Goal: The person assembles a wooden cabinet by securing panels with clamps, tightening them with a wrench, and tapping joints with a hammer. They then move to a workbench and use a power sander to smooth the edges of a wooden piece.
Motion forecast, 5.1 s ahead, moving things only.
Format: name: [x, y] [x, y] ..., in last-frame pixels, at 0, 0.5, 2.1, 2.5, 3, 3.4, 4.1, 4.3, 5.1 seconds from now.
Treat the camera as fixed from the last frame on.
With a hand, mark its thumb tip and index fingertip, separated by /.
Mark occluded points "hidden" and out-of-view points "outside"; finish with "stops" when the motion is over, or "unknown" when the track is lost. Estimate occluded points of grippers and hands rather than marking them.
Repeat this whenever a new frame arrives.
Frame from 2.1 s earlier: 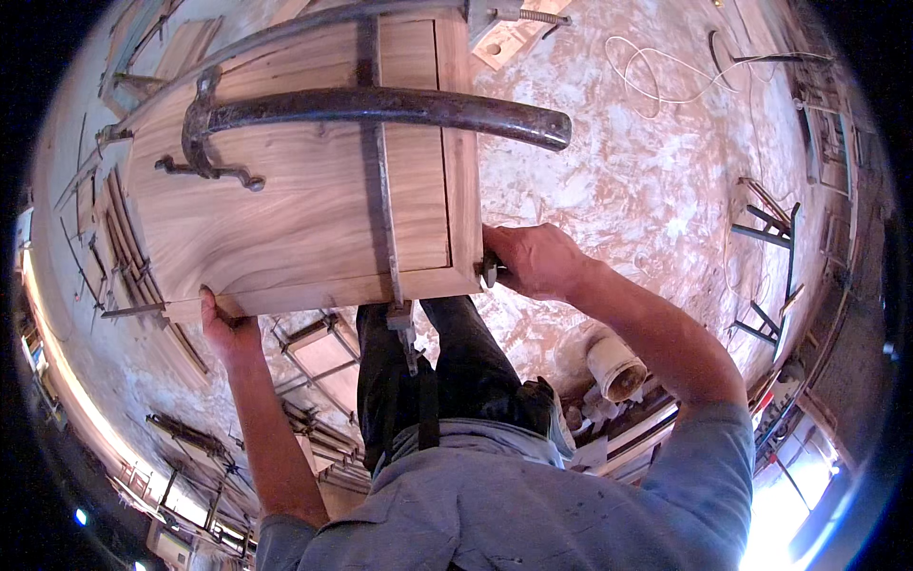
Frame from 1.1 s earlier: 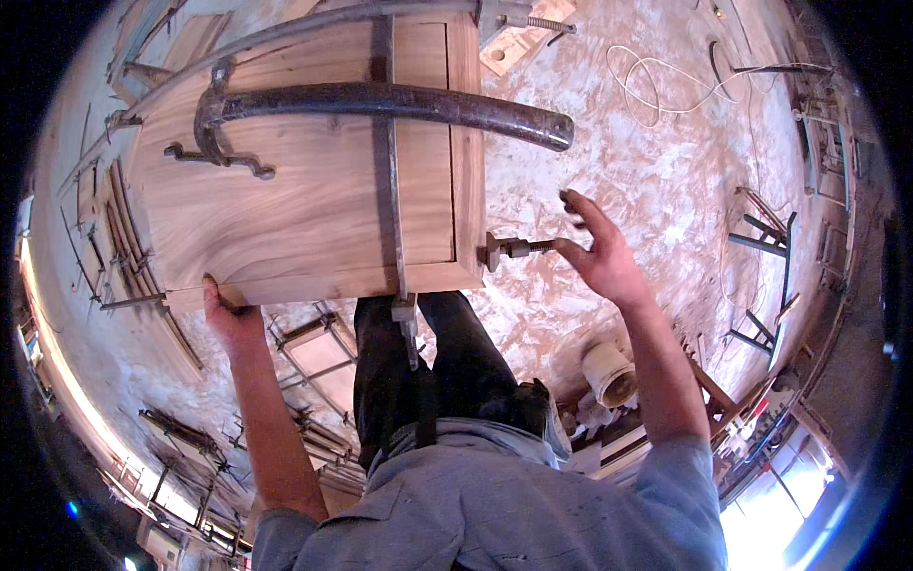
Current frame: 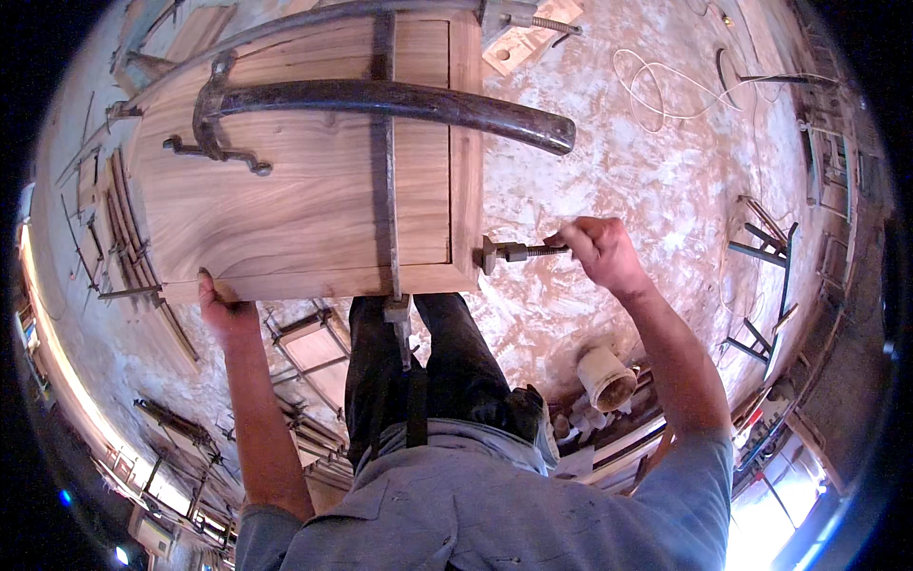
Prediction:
steel bar clamp with screw handle, lengthwise: [505, 253] [506, 250] [527, 255] [545, 262] [522, 251] [502, 251] [516, 245] [513, 246] [542, 257]
left hand: [202, 275]/[210, 257] [205, 272]/[215, 252] [240, 268]/[264, 253] [254, 274]/[277, 263] [238, 264]/[260, 252] [226, 262]/[240, 247] [237, 257]/[258, 244] [237, 259]/[259, 243] [248, 267]/[270, 257]
right hand: [559, 230]/[560, 236] [571, 207]/[571, 178] [568, 239]/[566, 231] [562, 239]/[573, 273] [567, 302]/[564, 269] [538, 266]/[538, 258] [555, 193]/[547, 223] [562, 189]/[558, 205] [558, 258]/[563, 262]

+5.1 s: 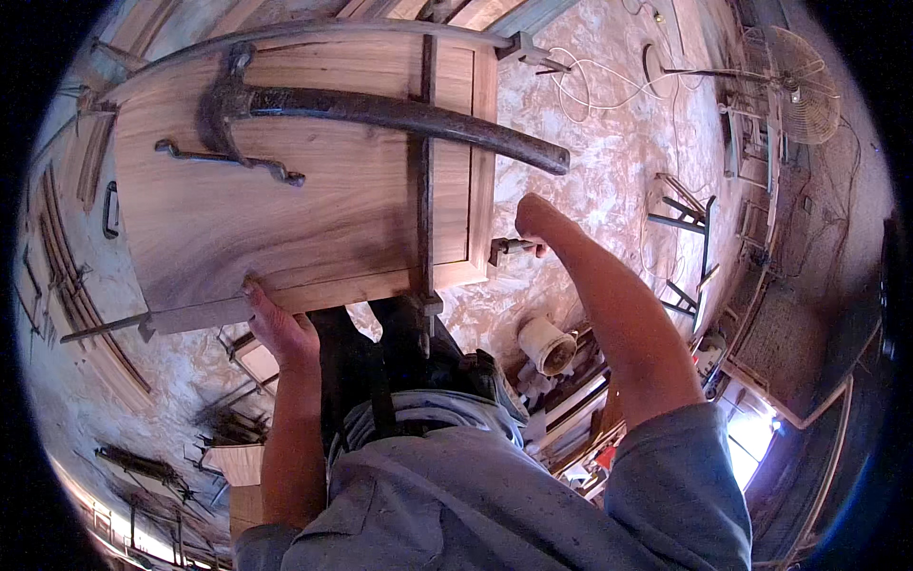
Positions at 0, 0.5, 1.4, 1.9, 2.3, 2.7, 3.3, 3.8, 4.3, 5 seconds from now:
claw hammer with dark handle: [365, 110] [365, 110] [365, 110] [365, 110] [365, 110] [365, 110] [364, 99] [471, 241] [531, 305] [542, 307]
steel bar clamp with screw handle, lengthwise: [508, 248] [498, 242] [487, 250] [484, 245] [481, 237] [482, 231] [503, 244] stops
left hand: [246, 287]/[257, 273] [243, 281]/[255, 263] [218, 289]/[222, 264] [225, 284]/[240, 258] [232, 277]/[247, 250] [227, 271]/[242, 247] [253, 270]/[269, 252] [264, 271]/[273, 250] [279, 268]/[286, 252] [279, 273]/[285, 257]
right hand: [520, 247]/[524, 250] [528, 223]/[527, 200] [558, 234]/[531, 226] [543, 211]/[525, 232] [528, 201]/[509, 220] [529, 199]/[509, 210] [476, 155]/[492, 128] [498, 359]/[496, 344] [541, 306]/[530, 319] [548, 303]/[539, 319]

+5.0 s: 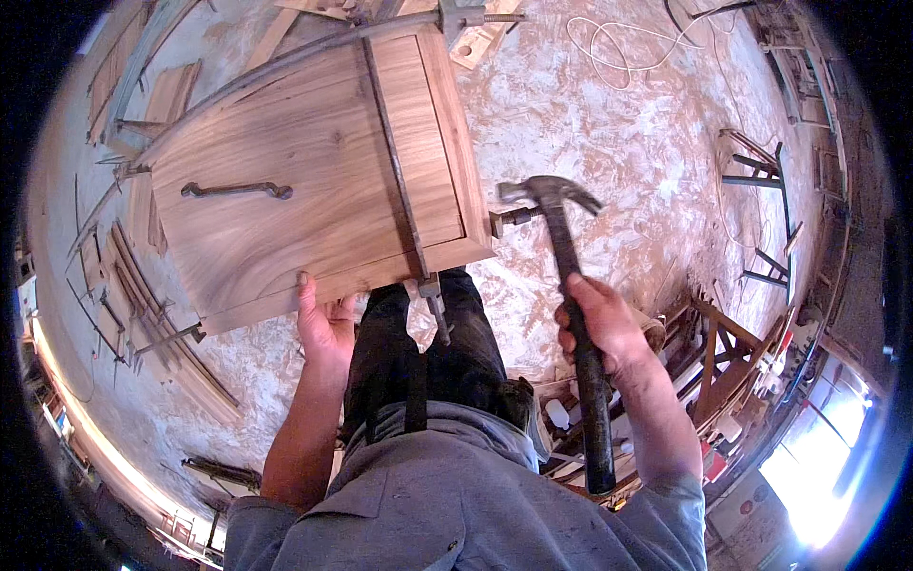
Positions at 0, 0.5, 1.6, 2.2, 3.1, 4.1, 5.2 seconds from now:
claw hammer with dark handle: [571, 283] [586, 275] [540, 222] [240, 259] [245, 196] [254, 179] [254, 179]
offset ring wrench: [235, 188] [235, 188] [235, 188] [235, 188] [480, 354] [428, 347] [488, 375]
steel bar clamp with screw handle, crosswise: [394, 160] [394, 160] [394, 160] [394, 160] [394, 160] [388, 140] [395, 158]
left hand: [303, 278]/[313, 264] [304, 278]/[317, 264] [343, 309]/[361, 306] [260, 355]/[249, 350] [211, 296]/[202, 286] [403, 303]/[445, 292] [431, 303]/[436, 297]
right hand: [572, 276]/[567, 297] [582, 264]/[575, 289] [504, 262]/[488, 263] [408, 341]/[407, 321] [465, 361]/[460, 361] [415, 347]/[411, 343] [511, 347]/[492, 360]

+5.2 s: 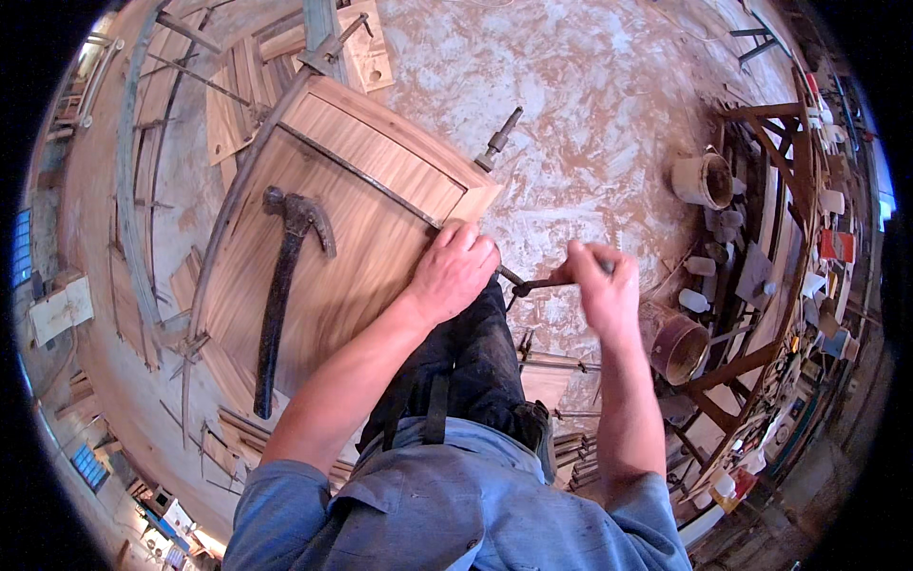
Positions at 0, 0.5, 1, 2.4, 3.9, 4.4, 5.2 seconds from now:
claw hammer with dark handle: [281, 278] [281, 278] [281, 278] [287, 289] [572, 176] [632, 230] [587, 168]
offset ring wrench: [562, 280] [550, 239] [540, 250] [277, 331] [371, 326] [365, 333] [363, 328]
left hand: [488, 265]/[489, 257] [487, 272]/[488, 265] [487, 275]/[489, 265] [297, 325]/[275, 308] [386, 325]/[409, 315] [388, 323]/[411, 315] [385, 317]/[413, 306]
right hand: [572, 245]/[568, 270] [558, 193]/[551, 200] [540, 203]/[535, 214] [410, 335]/[407, 328] [544, 148]/[547, 170] [623, 198]/[616, 224] [568, 138]/[572, 163]

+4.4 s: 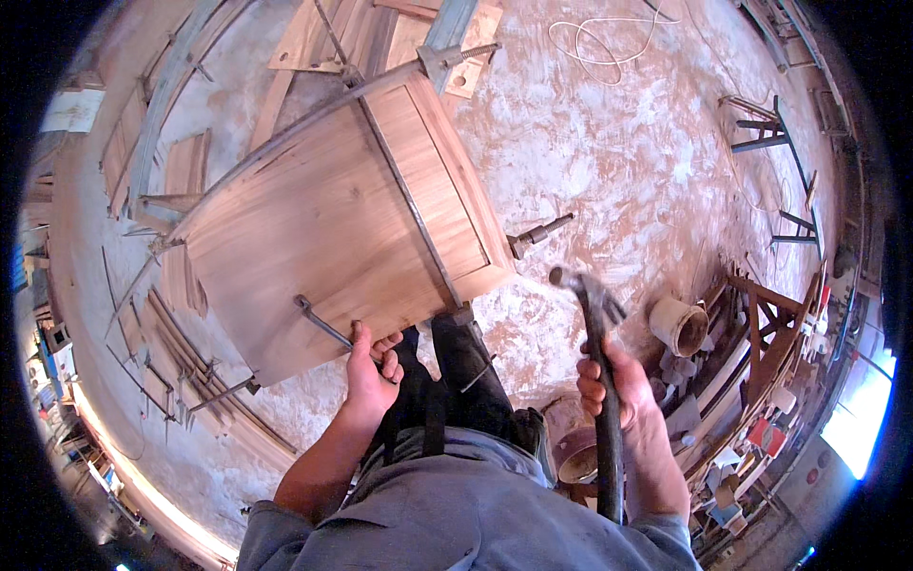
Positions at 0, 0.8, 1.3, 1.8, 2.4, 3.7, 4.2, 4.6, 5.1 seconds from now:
claw hammer with dark handle: [602, 364] [597, 299] [586, 297] [598, 296] [599, 296] [598, 301] [612, 286] [630, 275] [597, 334]
offset ring wrench: [342, 340] [345, 336] [343, 335] [344, 334] [349, 333] [350, 335] [362, 329] [259, 361] [227, 351]
left hand: [357, 326]/[380, 328] [357, 320]/[386, 322] [358, 320]/[383, 323] [360, 318]/[379, 320] [363, 319]/[377, 318] [361, 321]/[382, 324] [375, 324]/[404, 334] [278, 360]/[295, 361] [235, 359]/[236, 349]
right hand: [610, 335]/[592, 353] [599, 268]/[588, 288] [577, 263]/[575, 289] [589, 252]/[586, 280] [582, 250]/[582, 277] [577, 261]/[579, 288] [601, 254]/[601, 273] [621, 255]/[616, 273] [582, 305]/[578, 323]

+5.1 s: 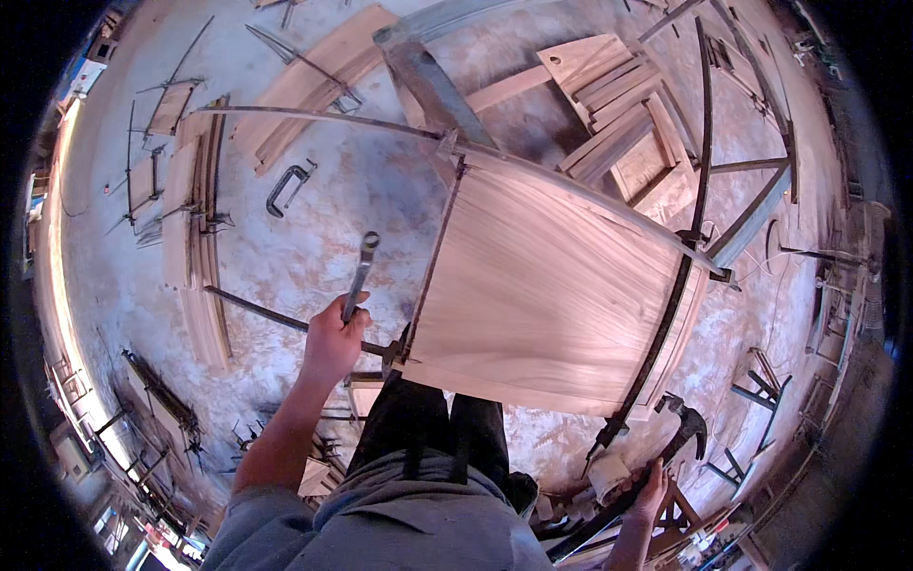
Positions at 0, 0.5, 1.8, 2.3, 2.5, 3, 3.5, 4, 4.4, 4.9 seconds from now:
claw hammer with dark handle: [649, 475] [624, 492] [520, 438] [525, 443] [520, 456] [541, 452] [531, 413] [546, 419] [512, 430] [511, 440]
offset ring wrench: [354, 293] [369, 277] [363, 241] [358, 223] [368, 203] [412, 169] [398, 159] [418, 175] [415, 202] [413, 291]
wooden cabinet with clamps attached: [545, 288] [545, 288] [536, 276] [543, 270] [542, 271] [552, 266] [542, 271] [544, 267] [529, 270] [533, 308]
steel bar clamp with screw handle, lengthwise: [668, 401] [668, 401] [668, 401] [668, 401] [668, 401] [657, 412] [641, 409] [649, 410] [646, 405] [669, 414]
steel bar clamp with screw handle, crosswise: [671, 314] [671, 314] [671, 314] [671, 314] [671, 314] [663, 340] [632, 327] [650, 333] [650, 334] [662, 351]
left hand: [364, 313]/[366, 300] [388, 290]/[380, 303] [391, 232]/[396, 235] [383, 218]/[380, 217] [390, 198]/[386, 199] [438, 166]/[421, 168] [416, 159]/[410, 167] [439, 168]/[433, 178] [436, 198]/[423, 211] [437, 283]/[429, 279]
right hand: [663, 458]/[650, 465] [634, 479]/[626, 477] [514, 442]/[513, 444] [537, 407]/[526, 412] [537, 409]/[528, 413] [553, 421]/[546, 425] [551, 386]/[555, 382] [569, 395]/[566, 385] [550, 392]/[553, 382] [554, 403]/[553, 396]

